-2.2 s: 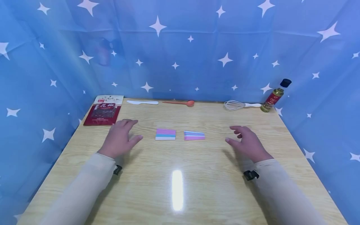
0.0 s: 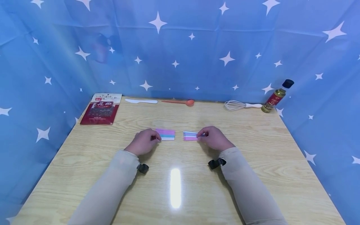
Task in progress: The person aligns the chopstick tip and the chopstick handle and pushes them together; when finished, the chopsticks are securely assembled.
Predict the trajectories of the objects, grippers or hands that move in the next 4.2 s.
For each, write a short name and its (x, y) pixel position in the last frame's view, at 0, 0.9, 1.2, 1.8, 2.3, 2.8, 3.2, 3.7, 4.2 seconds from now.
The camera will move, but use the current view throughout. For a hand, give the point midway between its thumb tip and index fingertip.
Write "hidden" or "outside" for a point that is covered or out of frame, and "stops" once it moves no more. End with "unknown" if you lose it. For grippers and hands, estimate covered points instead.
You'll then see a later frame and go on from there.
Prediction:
white chopstick handle: (167, 140) (167, 140) (167, 140) (166, 140) (166, 140) (165, 141) (168, 134) stops
white chopstick tip: (191, 136) (191, 136) (191, 136) (191, 136) (192, 136) (192, 134) (189, 129) stops
left hand: (164, 141) (164, 141) (163, 141) (162, 140) (161, 141) (161, 142) (164, 135) stops
right hand: (202, 138) (203, 138) (203, 138) (204, 138) (204, 138) (204, 136) (199, 130) stops

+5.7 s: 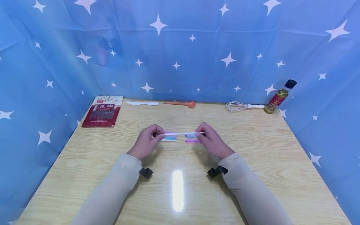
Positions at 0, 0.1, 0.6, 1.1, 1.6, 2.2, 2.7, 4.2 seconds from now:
white chopstick handle: (172, 134) (172, 134) (170, 132) (166, 128) (147, 123) (145, 126) stops
white chopstick tip: (191, 133) (191, 133) (190, 132) (186, 128) (162, 120) (159, 119) stops
left hand: (169, 135) (169, 134) (168, 133) (159, 129) (143, 125) (140, 129) (161, 135) (163, 140)

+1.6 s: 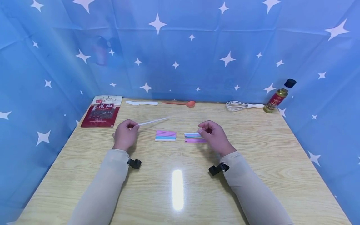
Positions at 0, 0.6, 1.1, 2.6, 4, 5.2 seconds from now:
white chopstick handle: (165, 140) (165, 140) (165, 140) (165, 140) (169, 142) (169, 130)
left hand: (142, 125) (139, 129) (160, 135) (163, 140) (164, 143) (165, 133)
right hand: (204, 128) (204, 130) (203, 136) (205, 137) (206, 137) (202, 130)

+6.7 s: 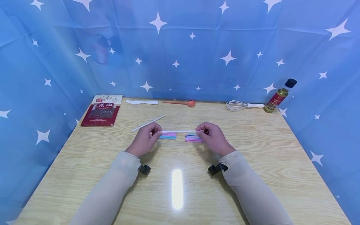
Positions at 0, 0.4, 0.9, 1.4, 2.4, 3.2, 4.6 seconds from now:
white chopstick handle: (170, 132) (170, 132) (170, 131) (169, 130) (170, 131) (146, 119) (144, 125)
white chopstick tip: (188, 131) (188, 131) (190, 130) (189, 129) (189, 131) (163, 112) (158, 118)
left hand: (166, 133) (166, 133) (166, 132) (167, 131) (166, 131) (141, 122) (140, 123)

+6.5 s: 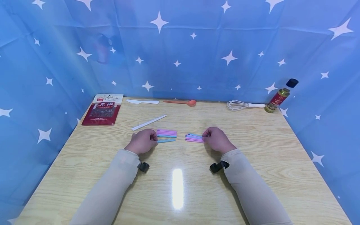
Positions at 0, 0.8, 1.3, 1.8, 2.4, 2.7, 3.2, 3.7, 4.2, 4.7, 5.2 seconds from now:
blue chopstick handle: (167, 141) (171, 132) (171, 132) (171, 132) (171, 132) (171, 132) (170, 131) (144, 119) (140, 122) stops
blue chopstick tip: (195, 135) (190, 130) (189, 130) (189, 131) (189, 131) (190, 131) (189, 130) (160, 112) (157, 116) stops
left hand: (161, 142) (165, 135) (165, 135) (166, 134) (166, 133) (167, 134) (164, 131) (139, 122) (135, 123) (135, 124) (158, 131)
right hand: (208, 138) (201, 131) (201, 131) (201, 131) (201, 131) (202, 132) (200, 130) (202, 127) (201, 129) (202, 130) (205, 138)

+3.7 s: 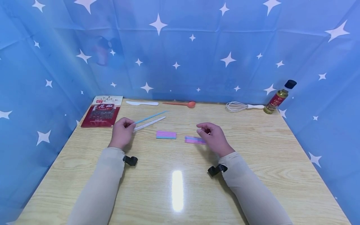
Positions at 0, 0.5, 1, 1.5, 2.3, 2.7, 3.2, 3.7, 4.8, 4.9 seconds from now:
left hand: (139, 123) (134, 125) (135, 125) (157, 132) (164, 140) (162, 143) (161, 144) (165, 140) (166, 137) (166, 137)
right hand: (202, 128) (200, 130) (201, 131) (204, 140) (204, 142) (204, 141) (205, 142) (204, 140) (200, 136) (199, 136)

